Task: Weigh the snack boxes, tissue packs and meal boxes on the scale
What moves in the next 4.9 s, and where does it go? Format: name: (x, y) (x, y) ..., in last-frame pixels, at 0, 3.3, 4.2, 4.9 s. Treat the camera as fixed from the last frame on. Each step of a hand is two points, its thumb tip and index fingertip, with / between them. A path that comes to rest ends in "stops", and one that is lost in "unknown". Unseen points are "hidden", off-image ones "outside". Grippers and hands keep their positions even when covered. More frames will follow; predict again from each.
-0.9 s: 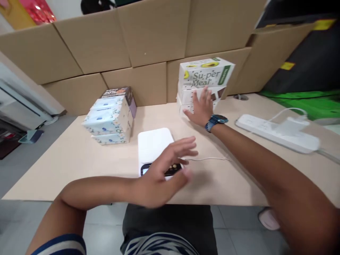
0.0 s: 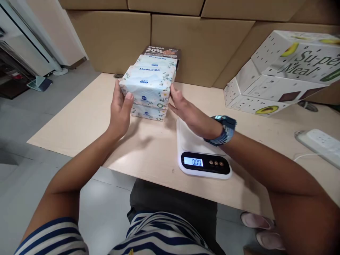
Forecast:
floral Manhua tissue pack: (147, 85) outside (261, 104) (262, 109)
left hand: (131, 96)/(123, 73) (248, 156)/(266, 101) (182, 147)/(189, 119) (184, 130)/(185, 104)
right hand: (185, 95)/(161, 77) outside (255, 109)/(255, 101) (248, 109)/(259, 97)

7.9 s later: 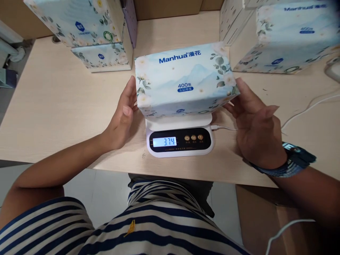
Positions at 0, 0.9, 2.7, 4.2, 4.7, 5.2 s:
floral Manhua tissue pack: (185, 79) (185, 80) (187, 80) hidden outside outside
left hand: (122, 126)/(134, 75) (115, 124)/(133, 77) (116, 126)/(138, 79) unknown

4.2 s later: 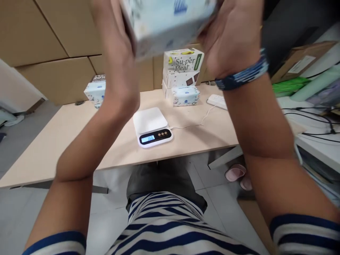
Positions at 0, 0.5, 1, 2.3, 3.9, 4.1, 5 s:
floral Manhua tissue pack: hidden (180, 78) (188, 79) hidden (189, 85) stops
floral Manhua tissue pack: (96, 91) (96, 91) (96, 91) (132, 70) (151, 109) stops

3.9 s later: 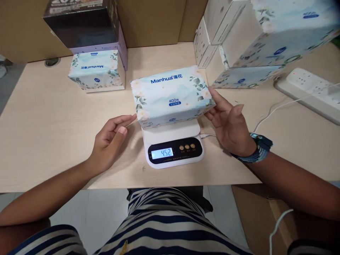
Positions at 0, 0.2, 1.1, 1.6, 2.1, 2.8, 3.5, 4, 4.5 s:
floral Manhua tissue pack: (173, 96) (173, 95) (173, 95) (173, 95) (173, 95) (173, 95) (173, 95) (173, 95) (164, 97)
left hand: (125, 129)/(131, 116) (123, 126)/(127, 113) (127, 127)/(128, 111) (128, 126)/(130, 112) (129, 126)/(130, 111) (128, 127)/(130, 111) (128, 127)/(130, 112) (123, 124)/(123, 103) (136, 165)/(135, 116)
right hand: (236, 106)/(204, 85) (220, 124)/(219, 83) unknown

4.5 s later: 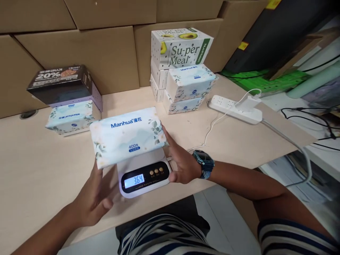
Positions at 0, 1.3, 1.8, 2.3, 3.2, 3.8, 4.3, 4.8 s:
floral Manhua tissue pack: (129, 136) (189, 124) stops
floral Manhua tissue pack: (73, 118) (73, 118) (65, 111) (135, 143) stops
left hand: (115, 199)/(110, 154) (20, 131)/(42, 127) (31, 151)/(46, 122) (95, 167)/(105, 141) (94, 168)/(101, 147) (103, 169)/(99, 146) (92, 164)/(98, 143) (90, 161)/(99, 142)
right hand: (167, 184)/(164, 124) (137, 126)/(137, 109) (56, 108)/(58, 101) (152, 150)/(150, 130) (177, 136)/(167, 124) (176, 136)/(168, 122) (180, 135)/(170, 119) (180, 135)/(169, 120)

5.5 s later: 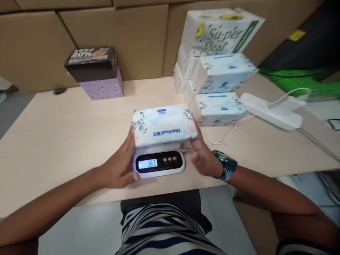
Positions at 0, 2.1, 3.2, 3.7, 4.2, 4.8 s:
floral Manhua tissue pack: (164, 125) (236, 92) stops
dark brown BUJI 20% snack box: (92, 63) (85, 59) (161, 129) (162, 126) stops
left hand: (139, 176)/(139, 126) (38, 50)/(48, 53) (125, 137)/(139, 120) unknown
right hand: (194, 151)/(189, 108) (65, 28)/(83, 41) (200, 143)/(189, 112) (191, 137)/(181, 111) (192, 134)/(179, 109) (193, 135)/(177, 112)

